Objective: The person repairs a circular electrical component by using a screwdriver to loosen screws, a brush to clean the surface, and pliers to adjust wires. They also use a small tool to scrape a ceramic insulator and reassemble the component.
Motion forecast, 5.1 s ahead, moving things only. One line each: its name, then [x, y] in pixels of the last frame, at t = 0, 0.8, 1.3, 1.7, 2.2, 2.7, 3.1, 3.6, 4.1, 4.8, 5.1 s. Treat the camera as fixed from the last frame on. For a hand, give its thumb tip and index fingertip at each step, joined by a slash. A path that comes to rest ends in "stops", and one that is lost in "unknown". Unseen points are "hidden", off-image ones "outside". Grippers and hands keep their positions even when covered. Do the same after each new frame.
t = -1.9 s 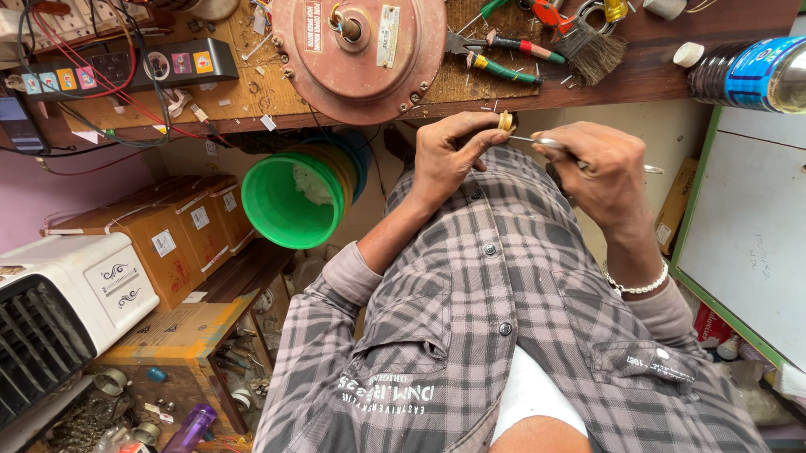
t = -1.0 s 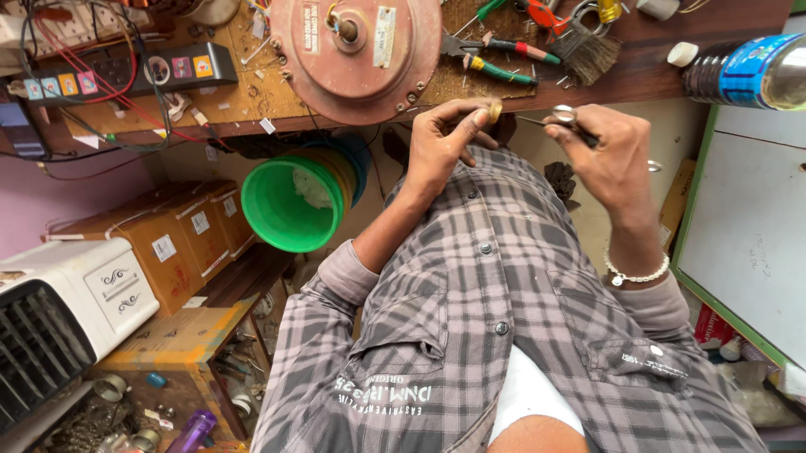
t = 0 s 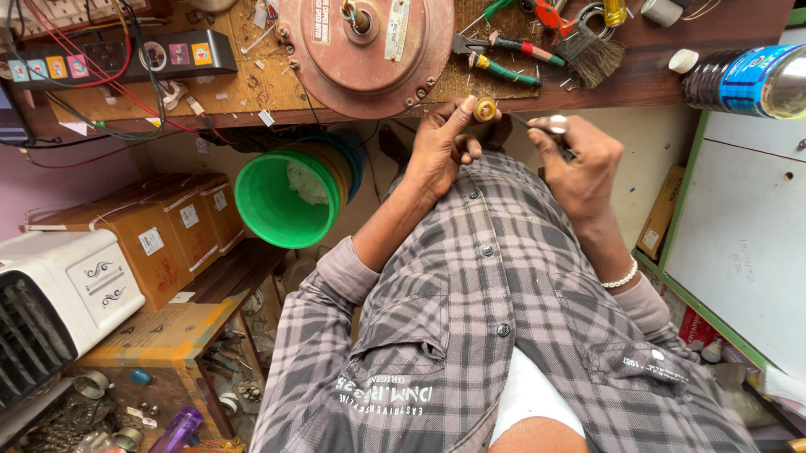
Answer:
steel scissors: [552, 130] [562, 111] outside stops
small yellowish collar ring: [485, 109] [483, 101] [499, 115] [482, 118] [554, 44] outside [413, 13] [410, 1] [400, 12] [376, 25] [376, 25]
left hand: [468, 99]/[483, 105] [471, 108]/[477, 105] [485, 124]/[471, 83] [472, 121]/[467, 108] [407, 41]/outside [413, 19]/outside [410, 42]/outside [301, 87]/[303, 67] [401, 27]/outside [377, 23]/outside [374, 28]/[365, 1]
right hand: [529, 129]/[533, 123] [549, 125]/[538, 141] outside [477, 137]/[470, 104] [565, 68]/[554, 34] [425, 31]/outside [399, 43]/outside [396, 30]/outside [528, 88]/[522, 75] [582, 73]/[572, 75] [534, 65]/[528, 63]

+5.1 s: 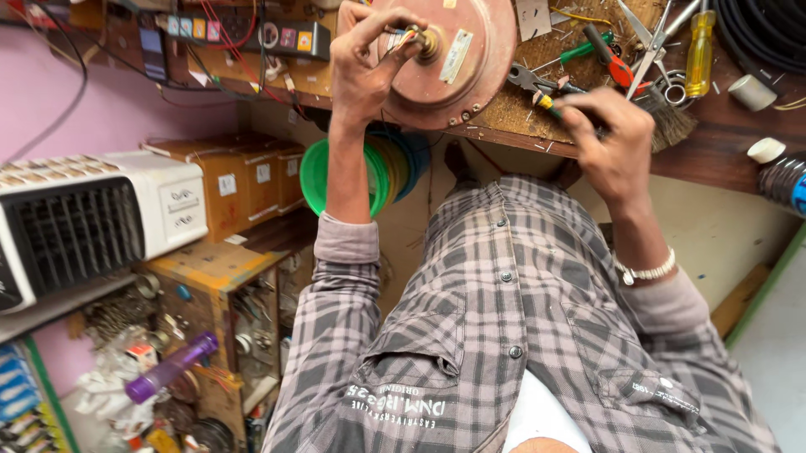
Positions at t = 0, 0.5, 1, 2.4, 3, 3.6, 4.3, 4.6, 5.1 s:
small yellowish collar ring: [426, 44] [417, 25] [421, 28] [419, 33] [415, 28] [458, 61] stops
left hand: [423, 45]/[419, 21] [420, 33]/[400, 9] [421, 36]/[406, 13] [417, 40]/[404, 20] [422, 33]/[404, 13] [325, 95]/[321, 91] [355, 62]/[348, 56] [314, 83]/[312, 70] [432, 174]/[439, 177]
right hand: [570, 108]/[565, 105] [422, 53]/[433, 9] [424, 64]/[438, 30] [430, 51]/[433, 20] [432, 48]/[433, 20] [576, 172]/[572, 170] [543, 202]/[550, 195] [519, 170]/[522, 156] [425, 199]/[423, 177]

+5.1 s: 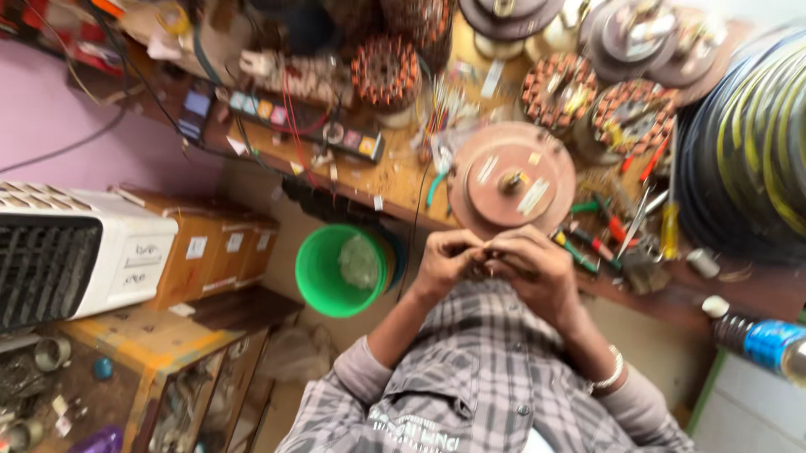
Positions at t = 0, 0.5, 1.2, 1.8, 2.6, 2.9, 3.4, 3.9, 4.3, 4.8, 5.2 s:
small metal screw: hidden [514, 241] [535, 238] [527, 236] [563, 228] [550, 228] [545, 250] [547, 196] [523, 176] stops
left hand: [484, 249]/[486, 254] [510, 231]/[512, 245] [525, 241]/[526, 225] [524, 241]/[525, 236] [560, 232]/[562, 223] [537, 227]/[540, 221] [540, 251]/[527, 187] [511, 199]/[505, 185] [522, 175]/[524, 154] [522, 177]/[521, 155] [521, 176]/[518, 157]
right hand: [489, 263]/[496, 243] [520, 247]/[527, 233] [539, 243]/[539, 234] [547, 233]/[538, 224] [575, 231]/[559, 211] [553, 232]/[558, 218] [548, 259]/[551, 246] [546, 200]/[554, 192] [523, 184]/[530, 173] stops

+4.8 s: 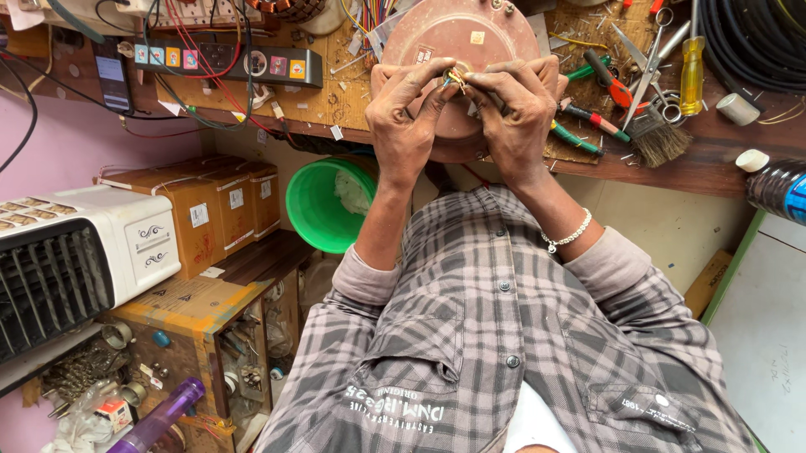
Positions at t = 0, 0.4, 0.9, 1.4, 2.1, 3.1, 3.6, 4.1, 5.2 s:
small yellowish collar ring: [456, 78] [452, 76] [450, 80] [442, 79] [417, 102] [457, 84] [463, 91] [472, 92] [470, 89]
green-handled screwdriver: [579, 73] [579, 73] [579, 73] [579, 73] [579, 73] [579, 73] [596, 60] [561, 112] [552, 110]
left hand: [458, 87]/[449, 59] [456, 87]/[445, 63] [454, 88]/[443, 62] [440, 94]/[436, 63] [449, 99]/[433, 71] [452, 108]/[450, 62] [464, 104]/[464, 79] [468, 104]/[473, 85] [464, 104]/[469, 87]
right hand: [465, 90]/[468, 77] [462, 86]/[466, 74] [460, 86]/[467, 73] [462, 79]/[469, 73] [456, 101]/[472, 89] [613, 69]/[621, 62] [614, 59]/[604, 57] [539, 121]/[561, 104] [531, 118]/[549, 106]

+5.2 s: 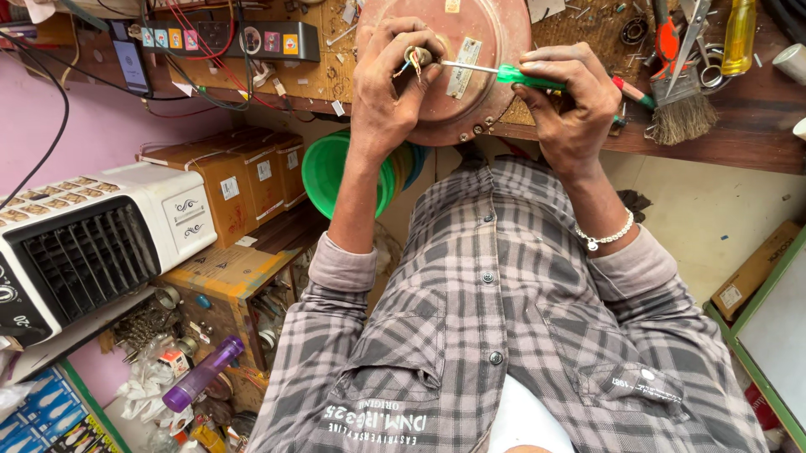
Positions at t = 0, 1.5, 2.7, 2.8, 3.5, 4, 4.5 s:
green-handled screwdriver: [511, 76] [510, 56] [495, 55] [493, 54] [496, 58] [493, 65] [495, 68]
right hand: [510, 82]/[526, 67] [494, 54]/[533, 9] [492, 59]/[543, 8] [491, 68]/outside [493, 52]/outside [486, 62]/outside [490, 75]/[557, 9]

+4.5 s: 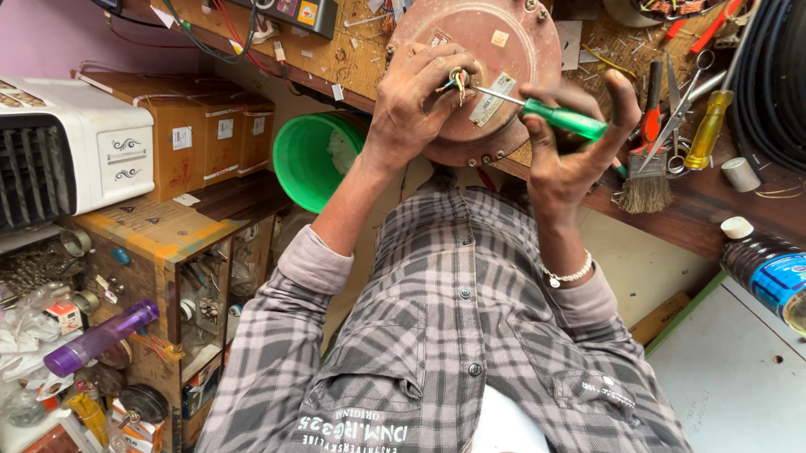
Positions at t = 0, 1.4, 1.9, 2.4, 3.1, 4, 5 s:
green-handled screwdriver: [538, 109] [532, 115] [532, 113] [530, 114] [512, 124] [518, 121] [508, 133]
left hand: [465, 94]/[470, 66] [465, 90]/[464, 55] [465, 96]/[464, 53] [463, 96]/[459, 62] [451, 99]/[453, 68] [456, 104]/[462, 64] [453, 85]/[456, 77]
right hand: [527, 113]/[605, 74] [520, 115]/[601, 88] [531, 117]/[549, 98] [522, 115]/[506, 95] [502, 123]/[497, 108] [499, 128]/[510, 105] [494, 110]/[480, 110]

